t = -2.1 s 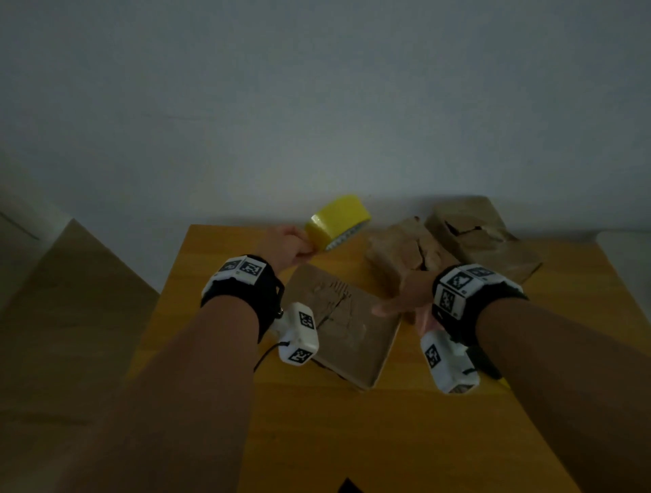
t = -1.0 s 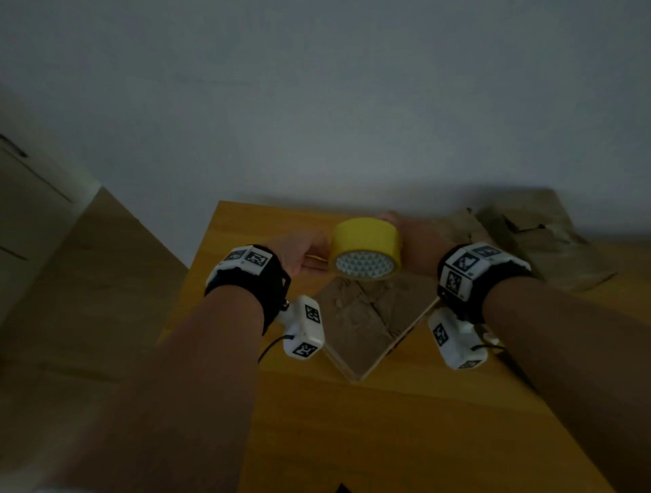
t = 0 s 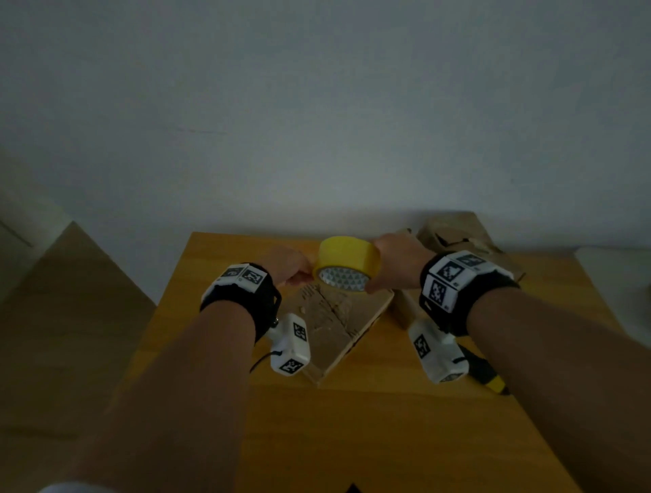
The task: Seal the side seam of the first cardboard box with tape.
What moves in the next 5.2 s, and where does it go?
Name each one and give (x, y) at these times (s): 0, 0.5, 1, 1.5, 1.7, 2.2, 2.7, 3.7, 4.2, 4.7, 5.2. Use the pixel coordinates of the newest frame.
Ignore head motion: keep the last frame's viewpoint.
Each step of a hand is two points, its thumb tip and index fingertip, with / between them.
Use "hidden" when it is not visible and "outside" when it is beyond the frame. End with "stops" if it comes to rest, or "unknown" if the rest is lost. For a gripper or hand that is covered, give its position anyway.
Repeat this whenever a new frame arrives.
yellow tape roll: (346, 264) (353, 254) (362, 258) (356, 250) (358, 253) (354, 260) (342, 275) (347, 312) (342, 313) (383, 348) (395, 381)
left hand: (310, 273)/(315, 271) (317, 260)/(316, 258) (314, 269)/(326, 265) (323, 254)/(325, 252) (318, 254)/(321, 254) (305, 255)/(310, 257) (304, 264)/(305, 267) (303, 280)/(303, 283) (318, 290)/(308, 287) (323, 290)/(312, 288) (326, 292)/(315, 290)
right hand: (357, 291)/(369, 273) (360, 280)/(362, 267) (371, 281)/(379, 268) (362, 274)/(370, 254) (363, 276)/(374, 259) (360, 277)/(366, 246) (345, 278)/(348, 243) (324, 306)/(328, 280) (314, 304)/(321, 280) (349, 340)/(358, 313) (359, 374)/(387, 357)

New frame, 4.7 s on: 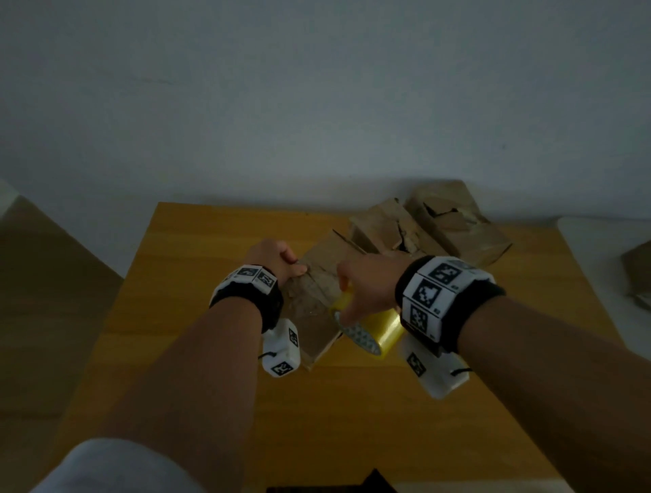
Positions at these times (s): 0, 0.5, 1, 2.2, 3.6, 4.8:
yellow tape roll: (370, 325) (382, 358) (368, 357) (308, 331) (297, 333) (297, 336)
flat cardboard box with a cracked face: (323, 292) (330, 294) (334, 289) (309, 271) (317, 275) (317, 275)
left hand: (306, 265)/(294, 263) (309, 267)/(297, 265) (327, 284)/(307, 251) (317, 308)/(295, 324) (301, 307)/(286, 314) (309, 308)/(281, 310)
right hand: (334, 318)/(344, 289) (345, 353)/(375, 334) (337, 337)/(373, 344) (314, 294)/(323, 300) (316, 288)/(323, 287) (404, 341)/(414, 345)

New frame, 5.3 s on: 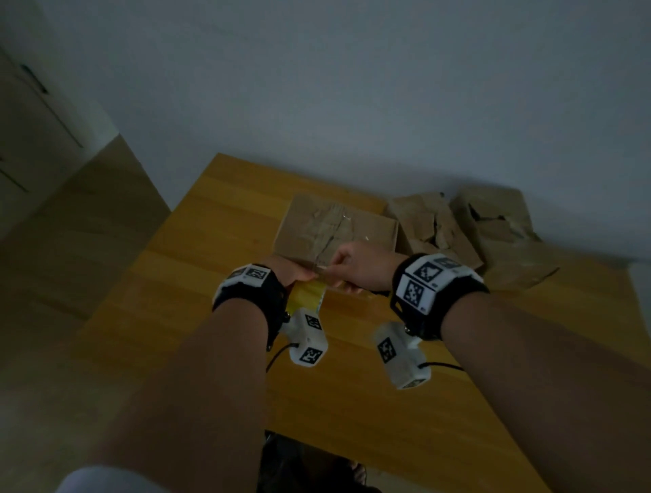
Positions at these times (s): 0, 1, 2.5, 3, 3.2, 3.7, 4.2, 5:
yellow tape roll: (306, 297) (307, 294) (303, 304) (285, 296) (277, 278) (269, 255) (255, 226) (234, 203)
black and yellow utility knife: (368, 288) (372, 282) (358, 286) (394, 290) (399, 320) (365, 359) stops
left hand: (316, 274)/(297, 275) (324, 272)/(301, 270) (318, 281)/(304, 271) (294, 274)/(292, 281) (282, 249)/(277, 257) (266, 218)/(274, 230) (255, 186)/(264, 201) (234, 168)/(242, 173)
right hand: (321, 268)/(334, 283) (334, 267)/(353, 281) (317, 269)/(336, 283) (351, 276)/(368, 284) (373, 316)/(383, 312) (342, 248)/(347, 250) (318, 243)/(336, 244) (343, 216)/(362, 244)

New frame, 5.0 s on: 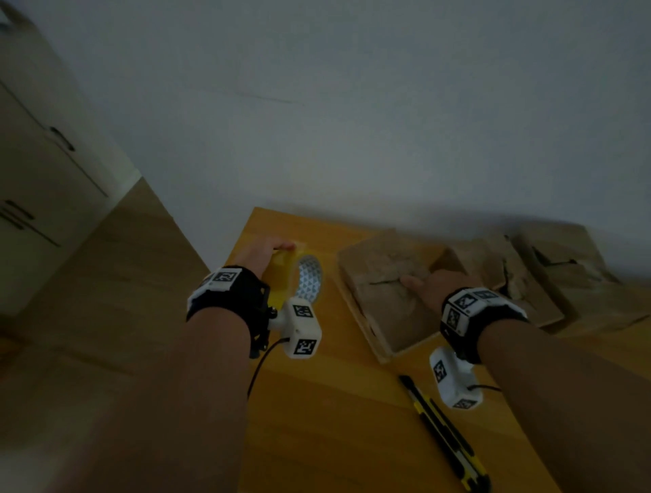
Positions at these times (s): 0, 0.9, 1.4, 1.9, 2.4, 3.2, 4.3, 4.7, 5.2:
yellow tape roll: (295, 276) (354, 229) (361, 250) (360, 258) (356, 250) (384, 294) (421, 321) (433, 341) (428, 345)
flat cardboard box with a cracked face: (391, 295) (369, 301) (369, 301) (369, 301) (369, 301) (369, 301) (375, 295) stops
left hand: (291, 240)/(301, 245) (353, 200)/(357, 200) (346, 212)/(341, 216) (336, 233)/(329, 230) (320, 250)/(327, 256) (316, 276)/(318, 282) (338, 275)/(331, 278) (338, 276)/(331, 279) (354, 282)/(333, 284)
right hand: (403, 274)/(427, 304) (359, 264)/(362, 248) (376, 252)/(374, 253) (374, 260)/(373, 256) (358, 276)/(361, 226) (356, 298)/(379, 284) (390, 327)/(421, 312) (408, 348)/(429, 332) (395, 354)/(403, 322)

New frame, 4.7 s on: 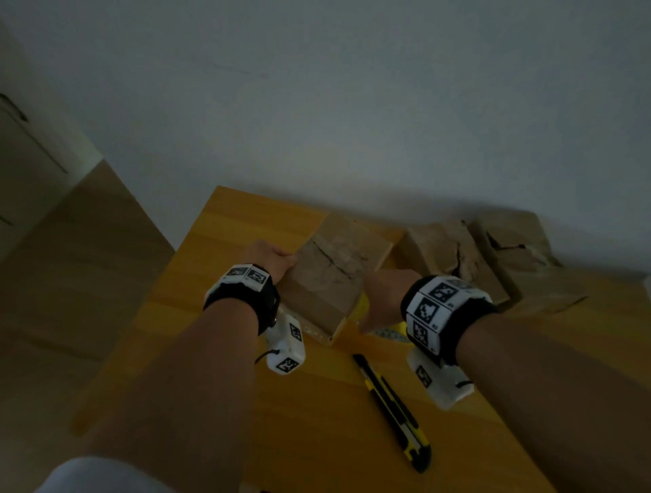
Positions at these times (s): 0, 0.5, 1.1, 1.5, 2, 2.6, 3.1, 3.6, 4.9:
yellow tape roll: (381, 319) (379, 323) (313, 250) (273, 228) (326, 263) (327, 280) (313, 226) (315, 258) (378, 345)
flat cardboard box with a cracked face: (332, 274) (329, 274) (306, 253) (277, 261) (295, 238) (298, 236) (316, 274) (328, 294) (345, 281)
left hand: (295, 255)/(289, 259) (310, 261)/(291, 264) (263, 245)/(274, 246) (276, 262)/(266, 237) (267, 243)/(261, 223) (293, 265)/(269, 214) (294, 250)/(284, 241) (300, 271)/(295, 265) (328, 257)/(298, 254)
right hand: (358, 326)/(378, 310) (346, 331)/(358, 302) (284, 250)/(300, 228) (227, 218)/(275, 207) (303, 263)/(329, 256) (295, 278)/(308, 270) (310, 242)/(320, 194) (300, 259)/(304, 215) (351, 354)/(339, 294)

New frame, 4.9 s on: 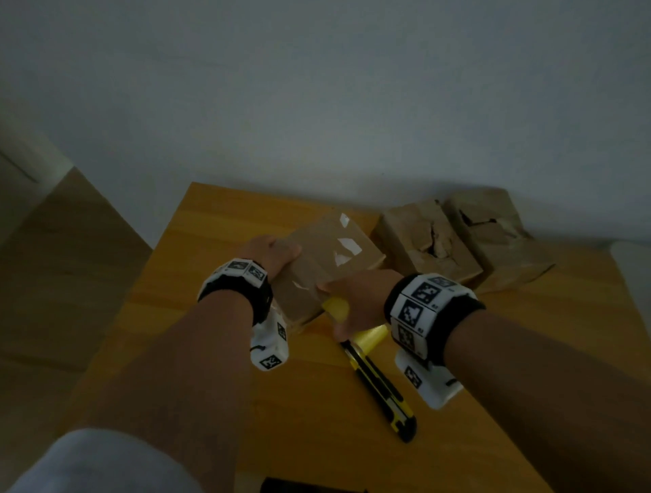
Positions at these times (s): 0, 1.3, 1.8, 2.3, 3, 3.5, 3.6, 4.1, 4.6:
yellow tape roll: (357, 324) (265, 207) (298, 235) (327, 252) (329, 247) (341, 271) (337, 269) (344, 278) (361, 319)
flat cardboard box with a cracked face: (323, 266) (274, 259) (279, 259) (294, 244) (292, 247) (304, 267) (304, 268) (314, 269) (328, 265)
left hand: (305, 244)/(277, 244) (283, 267)/(255, 234) (285, 269)/(249, 218) (291, 265)/(260, 210) (273, 227)/(268, 217) (283, 239)/(279, 223) (286, 233)/(298, 223) (278, 241)/(304, 235) (318, 255)/(304, 242)
right hand: (331, 335)/(318, 279) (266, 220)/(265, 164) (291, 232)/(286, 184) (310, 253)/(317, 212) (316, 238)/(305, 204) (305, 251)/(322, 252) (306, 245)/(331, 255) (314, 277)/(349, 261) (329, 314)/(358, 305)

